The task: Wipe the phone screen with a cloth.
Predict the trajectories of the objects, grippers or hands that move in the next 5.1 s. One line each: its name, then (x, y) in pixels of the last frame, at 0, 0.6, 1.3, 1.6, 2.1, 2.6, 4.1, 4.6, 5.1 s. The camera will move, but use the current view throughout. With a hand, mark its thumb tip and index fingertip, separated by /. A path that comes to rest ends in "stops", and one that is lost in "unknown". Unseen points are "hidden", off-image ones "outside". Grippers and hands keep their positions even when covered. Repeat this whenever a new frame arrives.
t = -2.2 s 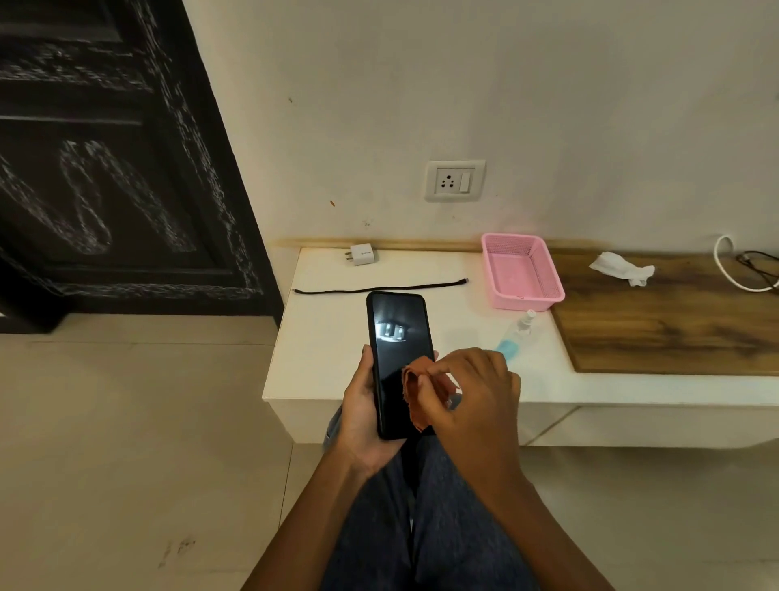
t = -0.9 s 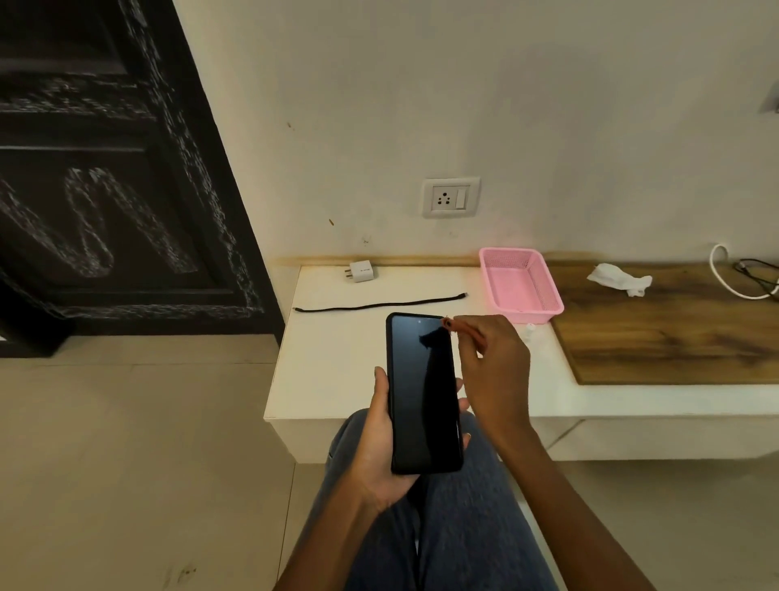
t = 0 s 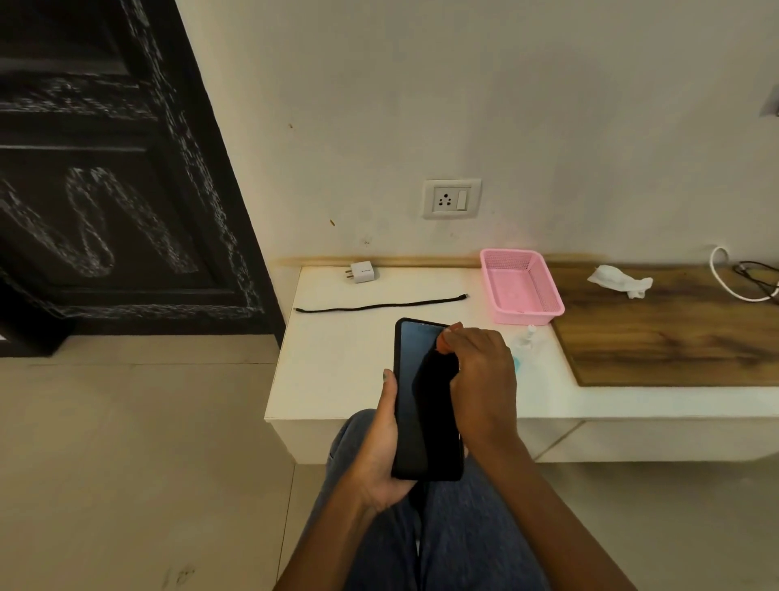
black smartphone: (427, 398) (406, 401) (402, 401) (408, 399) (408, 394) (404, 400) (394, 397) (383, 390) (387, 386)
rust-orange cloth: (447, 340) (396, 364) (386, 387) (392, 359) (390, 404) (396, 367) (412, 373) (410, 431) (374, 433)
left hand: (390, 372)/(444, 386) (388, 375)/(439, 386) (375, 373)/(423, 384) (386, 370)/(431, 384) (379, 373)/(434, 396) (373, 373)/(425, 389) (364, 373)/(414, 387) (352, 366)/(409, 376) (350, 363)/(411, 372)
right hand: (463, 372)/(442, 349) (411, 398)/(390, 381) (395, 412)/(403, 389) (412, 375)/(399, 357) (501, 478)/(511, 431) (423, 393)/(397, 361) (424, 393)/(414, 368) (443, 477)/(415, 428) (384, 463)/(372, 433)

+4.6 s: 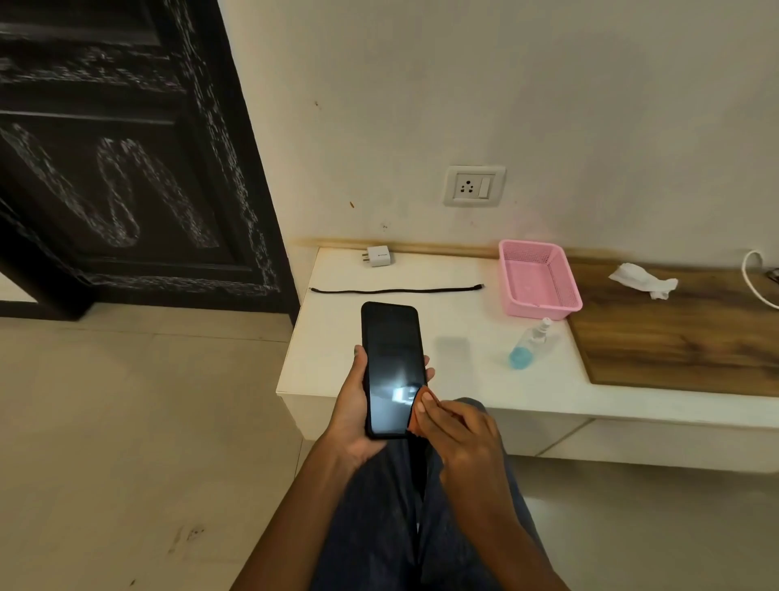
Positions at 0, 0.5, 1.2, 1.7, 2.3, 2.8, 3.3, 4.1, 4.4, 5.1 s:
black smartphone: (393, 370) (398, 367) (396, 365) (405, 367) (415, 382) (403, 376) (412, 378) (400, 372) stops
rust-orange cloth: (417, 412) (382, 411) (413, 418) (387, 380) (398, 326) (401, 417) (419, 327) (415, 423) (387, 429) (442, 417)
left hand: (364, 345)/(420, 359) (363, 342)/(422, 355) (364, 343)/(420, 350) (380, 345)/(428, 358) (393, 348)/(438, 361) (368, 351)/(430, 370) (383, 349)/(434, 366) (371, 350)/(427, 361) (372, 348)/(425, 366) (370, 343)/(422, 353)
right hand: (448, 459)/(423, 409) (391, 440)/(380, 411) (423, 429)/(413, 411) (413, 402)/(385, 381) (420, 339)/(401, 313) (417, 470)/(394, 422) (455, 355)/(423, 305) (429, 454)/(415, 422) (398, 450)/(384, 424) (441, 429)/(444, 407)

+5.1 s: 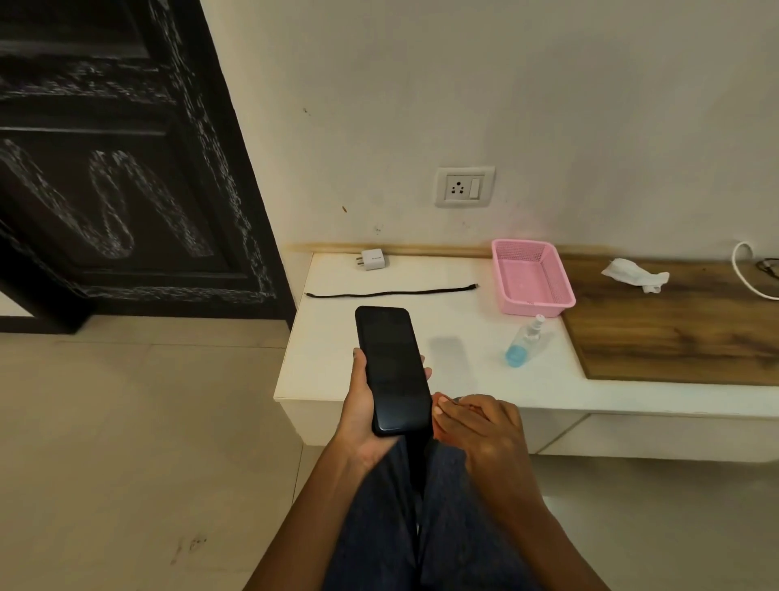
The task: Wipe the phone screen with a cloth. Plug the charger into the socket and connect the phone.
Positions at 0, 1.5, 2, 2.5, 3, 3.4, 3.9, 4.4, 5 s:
black smartphone: (393, 370) (415, 363) (418, 359) (420, 362) (426, 359) (421, 341) (418, 348) stops
rust-orange cloth: (438, 417) (471, 351) stops
left hand: (365, 345)/(416, 354) (393, 340)/(429, 344) (393, 337)/(433, 344) (388, 340)/(434, 351) (400, 331)/(435, 352) (390, 307)/(409, 313) (391, 320)/(391, 332) (393, 320)/(400, 331) (374, 336)/(370, 329)
right hand: (437, 428)/(440, 407) (493, 383)/(493, 377) (473, 381)/(463, 368) (463, 364)/(439, 357) (457, 347)/(424, 349) (449, 337)/(431, 343) (443, 339)/(441, 353) (444, 337)/(442, 346) (437, 340)/(435, 344)

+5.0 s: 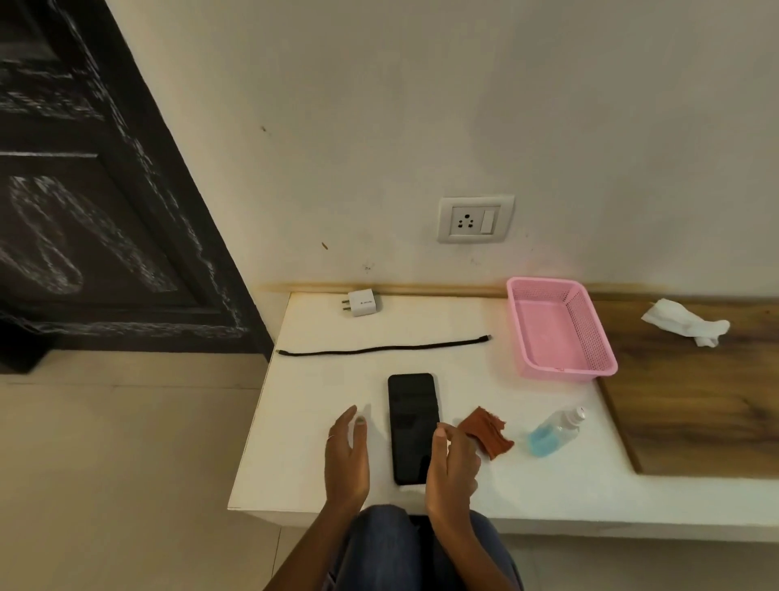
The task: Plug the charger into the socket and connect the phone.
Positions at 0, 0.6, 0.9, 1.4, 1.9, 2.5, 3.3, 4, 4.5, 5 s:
white charger adapter: (362, 302) (362, 302) (358, 302) (357, 330) (332, 435) (344, 440) stops
black charging cable: (386, 347) (386, 347) (386, 347) (386, 347) (386, 347) (386, 347) (406, 369) (455, 404) (448, 394) (448, 391)
left hand: (359, 424)/(355, 409) (348, 441)/(326, 413) (344, 442)/(325, 414) (345, 439)/(320, 411) (339, 423)/(306, 403) (352, 443)/(322, 411) (350, 441)/(321, 411) (348, 438)/(321, 411) (339, 438)/(322, 416) (344, 443)/(322, 415)
right hand: (442, 431)/(438, 432) (384, 369)/(378, 353) (359, 313)/(360, 281) (354, 347)/(363, 320) (313, 452)/(320, 409) (307, 364)/(310, 347) (299, 367)/(303, 366) (354, 433)/(351, 425) (355, 444)/(352, 437) (351, 444)/(346, 440)

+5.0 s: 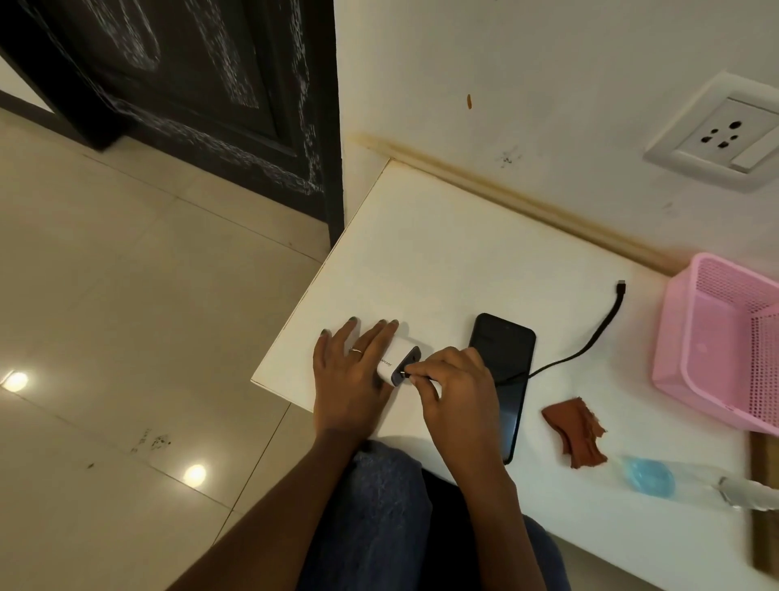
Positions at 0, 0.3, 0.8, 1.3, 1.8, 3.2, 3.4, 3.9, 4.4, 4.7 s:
white charger adapter: (399, 361) (398, 361) (397, 359) (398, 360) (398, 359) (402, 360) (409, 364) (726, 204) (744, 174) (738, 166)
black charging cable: (554, 363) (556, 372) (554, 369) (554, 369) (555, 372) (552, 388) (564, 378) (731, 261) (728, 319) (723, 304)
left hand: (400, 366)/(386, 324) (400, 362)/(386, 325) (397, 364)/(386, 323) (396, 363)/(385, 324) (397, 363)/(387, 322) (391, 363)/(391, 321) (397, 364)/(389, 322) (430, 358)/(423, 336) (461, 352)/(463, 298) (463, 349)/(466, 295)
right hand: (415, 376)/(411, 370) (426, 371)/(423, 363) (422, 373)/(420, 366) (419, 375)/(416, 365) (426, 368)/(423, 361) (385, 378)/(418, 331) (388, 378)/(422, 358) (684, 211)/(708, 224) (710, 177)/(737, 191) (699, 170)/(729, 186)

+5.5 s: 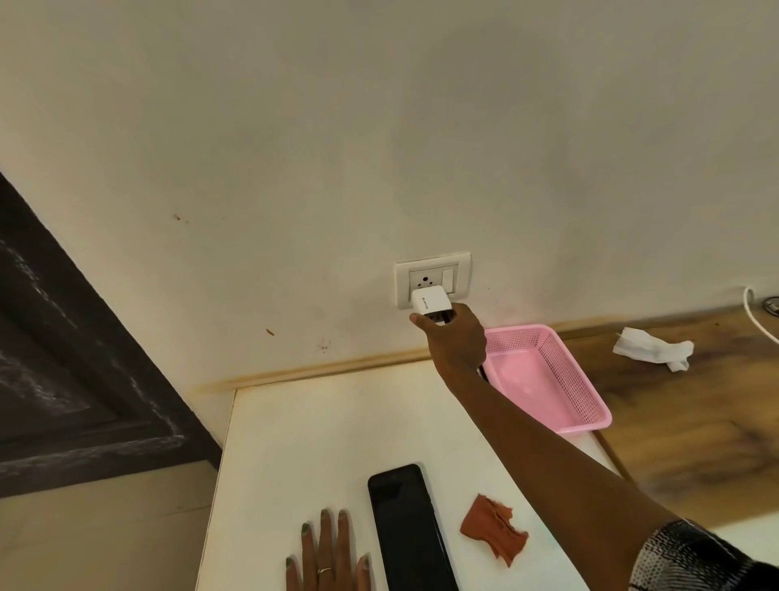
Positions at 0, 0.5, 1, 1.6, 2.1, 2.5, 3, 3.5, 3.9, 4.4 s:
black smartphone: (411, 536) (411, 536) (411, 536) (411, 536) (411, 536) (411, 541) (410, 548) (422, 551) (404, 563) (416, 557)
black charging cable: (483, 374) (483, 378) (482, 383) (499, 403) (493, 508) (459, 468) (466, 456) (476, 457) (467, 481) (470, 493)
left hand: (360, 539)/(338, 488) (360, 536)/(338, 488) (364, 537)/(346, 489) (336, 574)/(311, 532) (372, 583)/(359, 547) (400, 574)/(377, 553) (386, 587)/outside (383, 572)/(405, 587) (363, 566)/(440, 568) (391, 556)/(451, 582)
right hand: (411, 311)/(441, 313) (415, 301)/(441, 309) (416, 333)/(449, 325) (452, 345)/(449, 314) (462, 534)/(457, 527) outside/(446, 583) (461, 590)/(455, 575) outside outside outside

